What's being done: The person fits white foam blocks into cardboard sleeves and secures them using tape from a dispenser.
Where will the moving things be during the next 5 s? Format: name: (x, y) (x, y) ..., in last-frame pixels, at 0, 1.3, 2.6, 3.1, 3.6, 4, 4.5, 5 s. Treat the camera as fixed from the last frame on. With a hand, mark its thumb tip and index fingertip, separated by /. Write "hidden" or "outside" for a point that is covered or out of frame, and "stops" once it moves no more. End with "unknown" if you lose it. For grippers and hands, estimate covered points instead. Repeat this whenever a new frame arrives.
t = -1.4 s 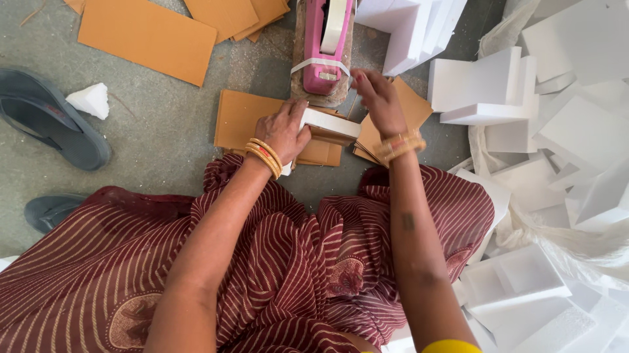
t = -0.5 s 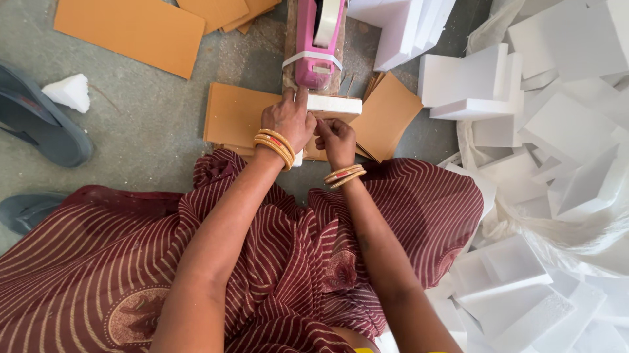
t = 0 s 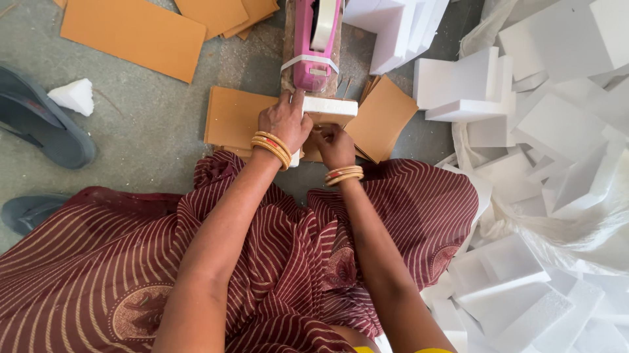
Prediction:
white foam corner block in cardboard sleeve: (318, 114) (314, 129) (294, 126) (309, 121) (311, 120) (311, 118) (303, 119) (314, 127)
left hand: (304, 116)/(299, 88) (305, 140)/(307, 115) (258, 150)/(261, 130) (298, 129)/(297, 99) (300, 124)/(291, 101) (298, 124)/(291, 97) (293, 125)/(286, 89) (297, 125)/(286, 91)
right hand: (312, 135)/(323, 137) (322, 113)/(337, 79) (319, 128)/(333, 99) (311, 131)/(323, 93) (313, 129)/(323, 105) (312, 126)/(322, 106) (306, 133)/(309, 107) (348, 75)/(343, 74)

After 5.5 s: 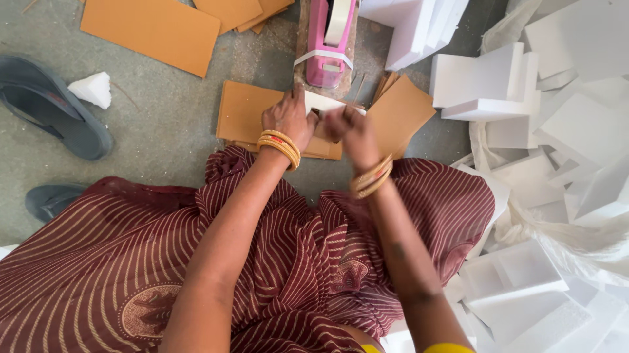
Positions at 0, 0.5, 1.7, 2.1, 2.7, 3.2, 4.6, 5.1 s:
white foam corner block in cardboard sleeve: (320, 110) (326, 111) (316, 117) (314, 118) (322, 135) stops
left hand: (310, 115)/(295, 81) (311, 112)/(294, 81) (307, 121)/(294, 88) (307, 123)/(295, 94) (315, 150)/(312, 120) (310, 142)/(305, 110) (282, 127)/(275, 90) (281, 118)/(273, 82)
right hand: (330, 111)/(329, 114) (321, 121)/(317, 125) (335, 84)/(359, 49) (325, 76)/(346, 42) (325, 122)/(339, 86) (339, 106)/(350, 87) (334, 124)/(347, 82) (339, 122)/(351, 89)

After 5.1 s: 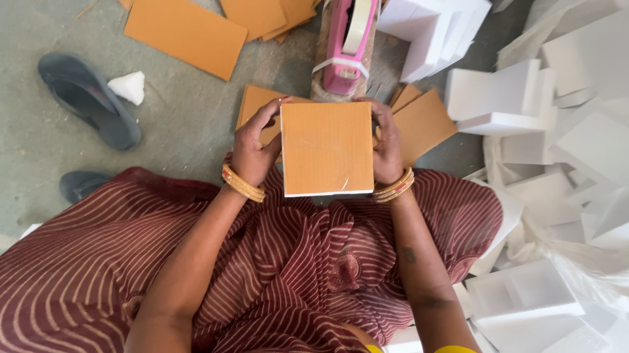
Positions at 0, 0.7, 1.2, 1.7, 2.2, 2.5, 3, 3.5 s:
white foam corner block in cardboard sleeve: (327, 148) (387, 156) hidden hidden hidden hidden hidden hidden
white L-shaped foam block: (494, 92) (494, 92) (494, 92) (559, 104) (358, 119) (338, 141) (334, 144) (330, 146)
long brown cardboard sheet: (263, 106) (263, 106) (263, 106) (263, 106) (263, 106) (263, 106) (266, 139) (278, 137)
left hand: (291, 133)/(285, 100) (297, 156)/(295, 142) (279, 138)/(273, 121) (262, 140)/(246, 121) (262, 137)/(247, 118) (266, 140)/(253, 123) (274, 137)/(263, 125) (325, 144)/(297, 102)
right hand: (347, 139)/(359, 108) (400, 115)/(389, 82) (622, 14)/outside (576, 100)/(599, 117) (346, 148)/(360, 128) (310, 181)/(322, 142) (297, 182)/(322, 137) (295, 186)/(311, 139)

